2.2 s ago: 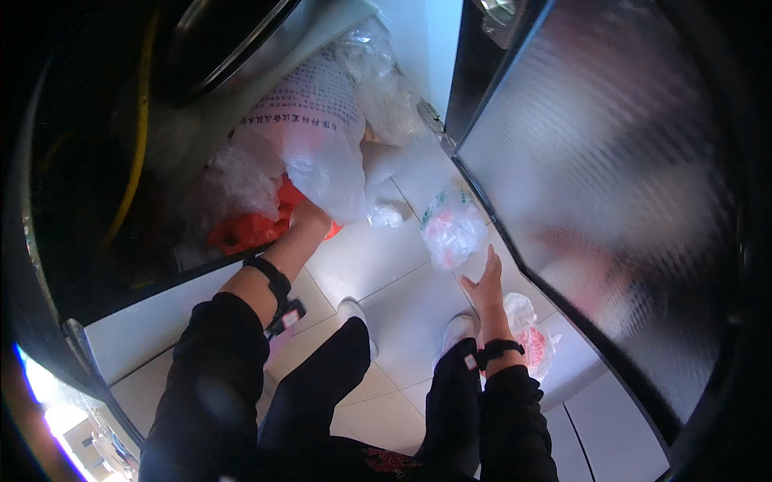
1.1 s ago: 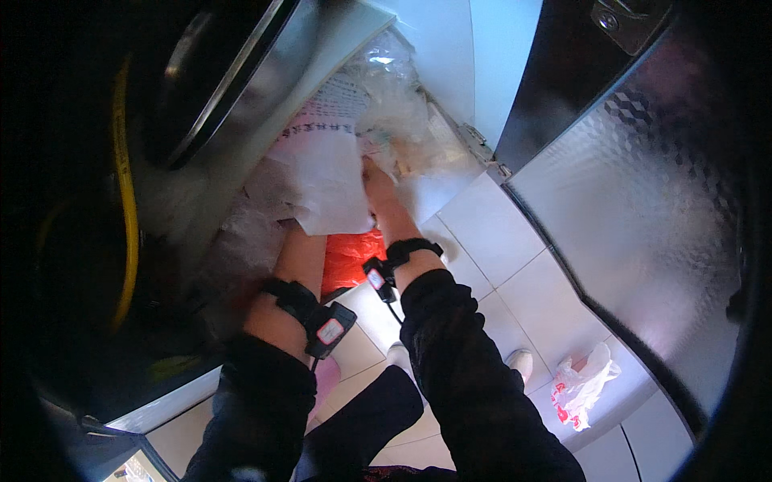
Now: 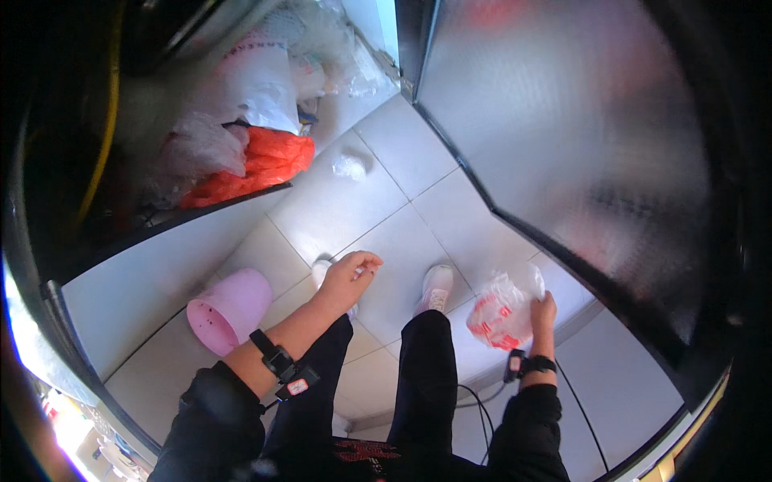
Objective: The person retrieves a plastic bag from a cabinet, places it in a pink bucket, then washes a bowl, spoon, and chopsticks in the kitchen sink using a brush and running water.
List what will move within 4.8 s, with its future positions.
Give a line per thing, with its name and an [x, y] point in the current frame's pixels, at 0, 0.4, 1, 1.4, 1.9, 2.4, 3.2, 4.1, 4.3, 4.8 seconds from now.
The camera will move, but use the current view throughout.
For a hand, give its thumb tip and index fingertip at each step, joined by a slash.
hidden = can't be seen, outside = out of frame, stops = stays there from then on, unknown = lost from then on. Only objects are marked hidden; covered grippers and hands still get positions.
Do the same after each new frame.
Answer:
white plastic bag with red print: [503, 311] [536, 331] [500, 349] [545, 321] [520, 407] outside outside hidden hidden outside
small wadded clear plastic bag: [350, 166] [350, 166] [336, 118] [334, 116] [245, 140] hidden hidden hidden hidden hidden
gray cabinet door: [567, 145] [567, 145] [567, 145] [574, 134] [487, 164] [277, 176] [187, 215] [146, 358] stops
left hand: [370, 272]/[375, 263] [354, 209]/[363, 200] [349, 154]/[337, 130] [355, 140]/[350, 122] [392, 459]/[352, 350] [209, 342]/[172, 322] [142, 318]/[173, 316] outside/[192, 478] outside/[189, 473] [220, 481]/[212, 466]
right hand: [536, 300]/[545, 291] [548, 328]/[551, 315] [519, 344]/[523, 333] [582, 316]/[598, 291] [516, 346]/[515, 315] [412, 419]/[381, 390] [427, 473]/[412, 443] outside outside outside

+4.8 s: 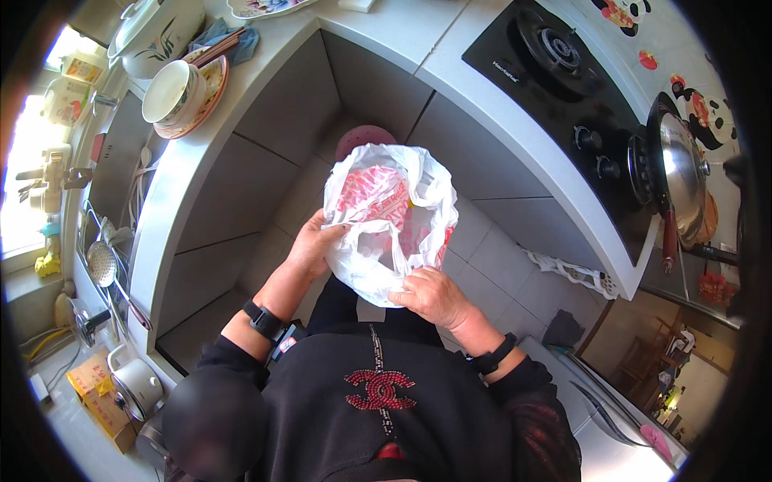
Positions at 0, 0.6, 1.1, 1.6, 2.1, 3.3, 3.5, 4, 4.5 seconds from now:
white plastic bag with red print: [390, 221] [362, 229] [332, 227] [389, 247] [356, 185] [387, 171] [385, 165] [376, 170] [375, 170]
left hand: [347, 228]/[348, 211] [320, 232]/[325, 211] [289, 228]/[299, 213] [364, 247]/[334, 233] [269, 182]/[271, 173] [342, 200]/[349, 202] [343, 191]/[351, 192] [368, 201]/[362, 193] [372, 205]/[372, 192]
right hand: [404, 299]/[394, 295] [412, 194]/[418, 180] [387, 201]/[391, 198] [421, 208]/[410, 220] [416, 182]/[419, 174] [410, 214]/[404, 209] [401, 208]/[397, 205] [369, 211]/[368, 209] [368, 185]/[368, 174]

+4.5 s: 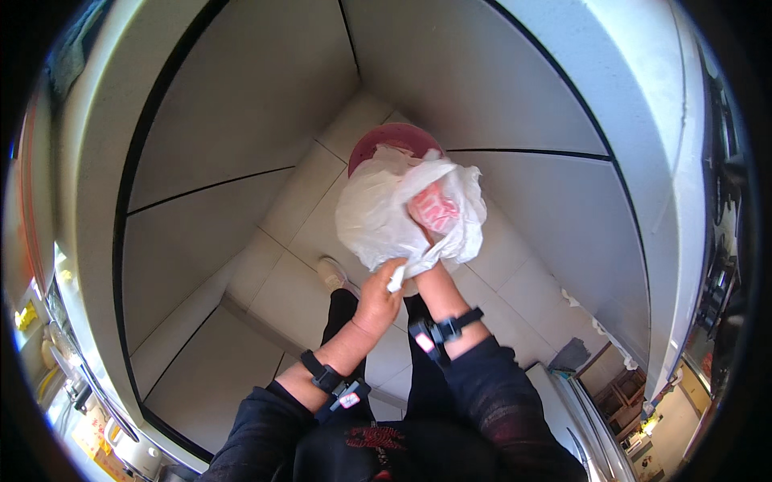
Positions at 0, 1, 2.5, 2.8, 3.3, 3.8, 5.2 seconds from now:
white plastic bag with red print: [408, 211] [408, 162] [400, 168] [401, 167] [403, 181] [402, 176] [375, 206]
pink plastic bucket: [394, 143] [394, 143] [394, 143] [394, 143] [394, 143] [394, 143] [375, 213]
left hand: [400, 279]/[402, 260] [413, 210]/[417, 191] [344, 178]/[334, 166] [392, 205]/[390, 187] [370, 231]/[381, 224] [356, 200]/[359, 188] [339, 167]/[345, 161]
right hand: [394, 232]/[395, 210] [399, 169]/[405, 161] [477, 196]/[482, 187] [413, 200]/[419, 188] [425, 225]/[418, 219] [448, 207]/[441, 199] [390, 154]/[395, 157]

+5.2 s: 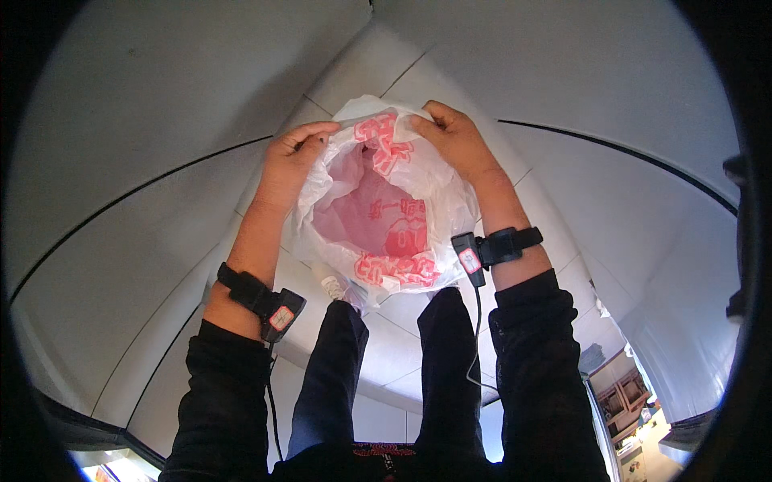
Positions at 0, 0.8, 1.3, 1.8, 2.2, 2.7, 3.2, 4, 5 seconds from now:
white plastic bag with red print: [384, 199] [397, 186] [396, 190] [400, 199] [387, 194] [387, 195] [389, 190] [382, 190] [400, 188]
left hand: [324, 138]/[334, 128] [318, 205]/[331, 153] [324, 201]/[333, 148] [334, 236]/[301, 195] [342, 244]/[297, 220] [382, 273]/[384, 265] [380, 278]/[380, 265] [329, 173]/[329, 136] [333, 190]/[322, 154]
right hand: [411, 117]/[418, 122] [374, 165]/[387, 147] [369, 182]/[373, 155] [455, 225]/[465, 191] [464, 203]/[458, 187] [428, 270]/[433, 253] [423, 270]/[427, 253] [396, 201]/[398, 167] [430, 201]/[432, 173]

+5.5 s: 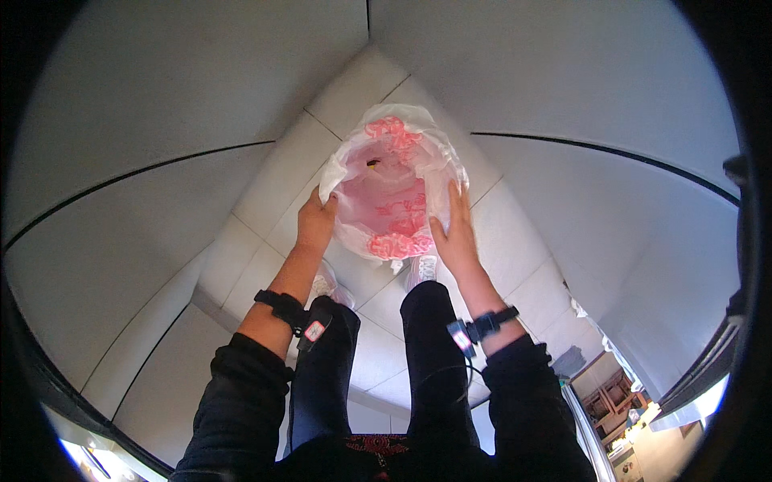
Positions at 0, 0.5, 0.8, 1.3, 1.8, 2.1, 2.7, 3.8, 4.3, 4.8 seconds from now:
white plastic bag with red print: [392, 184] [379, 170] stops
pink plastic bucket: [390, 189] [381, 174] stops
left hand: [336, 196]/[325, 185] [328, 247]/[318, 223] [344, 455]/[338, 424] [298, 458]/[295, 449] [250, 473]/[256, 472] outside unknown
right hand: [439, 218]/[448, 182] [451, 247]/[444, 220] [521, 399]/[507, 382] [546, 468]/[537, 450] outside outside unknown

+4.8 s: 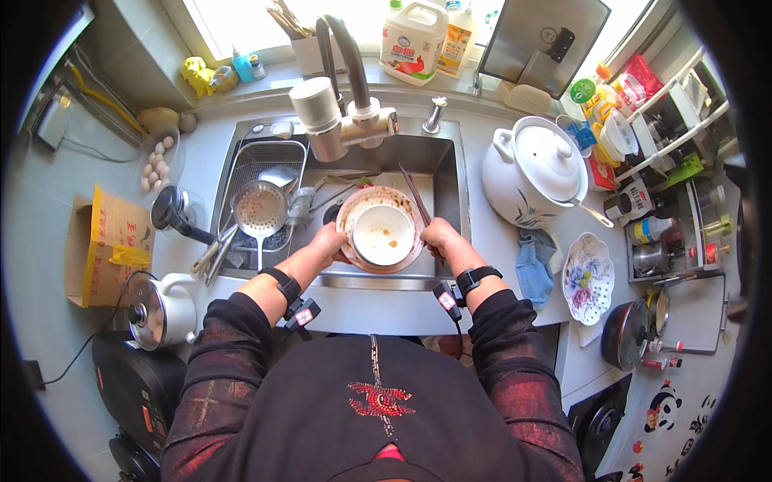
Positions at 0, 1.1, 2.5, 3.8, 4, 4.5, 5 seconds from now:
stack of white bowls and plates: [381, 231] [367, 247] [363, 241] stops
bunch of brown chopsticks: [419, 202] [401, 197] [396, 167] [396, 167] [396, 167] [396, 167] hidden
white plastic rice spoon: [410, 219] [410, 219] [389, 207] [306, 216] [308, 218] [307, 219] [304, 225]
left hand: [349, 239]/[354, 228] [348, 257]/[348, 246] [329, 270]/[334, 275] [325, 225]/[327, 226] [326, 228]/[329, 227] [323, 223]/[332, 225] [327, 237]/[329, 239]
right hand: [422, 238]/[422, 241] [408, 246]/[406, 245] [403, 216]/[403, 216] [385, 206]/[391, 203] [383, 205]/[386, 199] [324, 216]/[327, 224] [376, 217]/[378, 212]

